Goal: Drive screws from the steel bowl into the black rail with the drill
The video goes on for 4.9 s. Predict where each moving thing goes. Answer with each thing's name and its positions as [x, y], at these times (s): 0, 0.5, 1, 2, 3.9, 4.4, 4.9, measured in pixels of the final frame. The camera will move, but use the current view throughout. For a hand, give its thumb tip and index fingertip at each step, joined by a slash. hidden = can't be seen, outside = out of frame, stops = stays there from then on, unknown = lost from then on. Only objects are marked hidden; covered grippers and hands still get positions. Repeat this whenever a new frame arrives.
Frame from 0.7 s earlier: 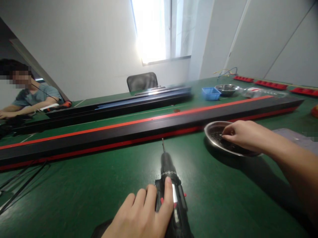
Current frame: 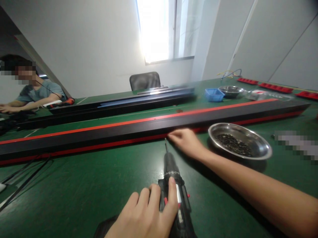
black cordless drill: [174, 194] [175, 195] [175, 195] [175, 196] [173, 186] hidden hidden
left hand: [160, 205]/[173, 181] [160, 209]/[173, 182] [160, 211]/[173, 184] [162, 210]/[173, 181] [180, 225]/[170, 174] unknown
right hand: [170, 136]/[167, 136] [167, 137]/[163, 138] [167, 136]/[165, 140] [166, 136]/[165, 141] [229, 143]/[228, 145] [231, 138]/[229, 141] [178, 136]/[176, 139]

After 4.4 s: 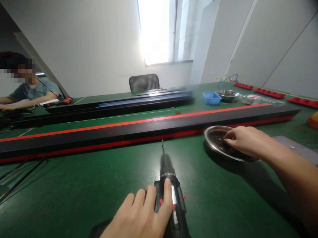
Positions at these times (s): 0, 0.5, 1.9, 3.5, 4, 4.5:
black cordless drill: hidden hidden [171, 197] [169, 187] [172, 197] [172, 196]
right hand: [227, 141]/[224, 143] [175, 138]/[173, 141] [166, 142]/[160, 141] [230, 146]/[232, 145] [202, 135]/[201, 135] [163, 138]/[161, 141]

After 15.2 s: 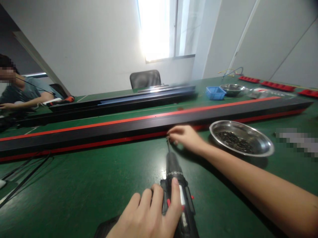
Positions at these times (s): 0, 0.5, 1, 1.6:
black cordless drill: hidden hidden [177, 191] [173, 182]
right hand: [170, 137]/[167, 136] [174, 139]/[165, 137] [179, 130]/[173, 129] [224, 130]/[225, 130]

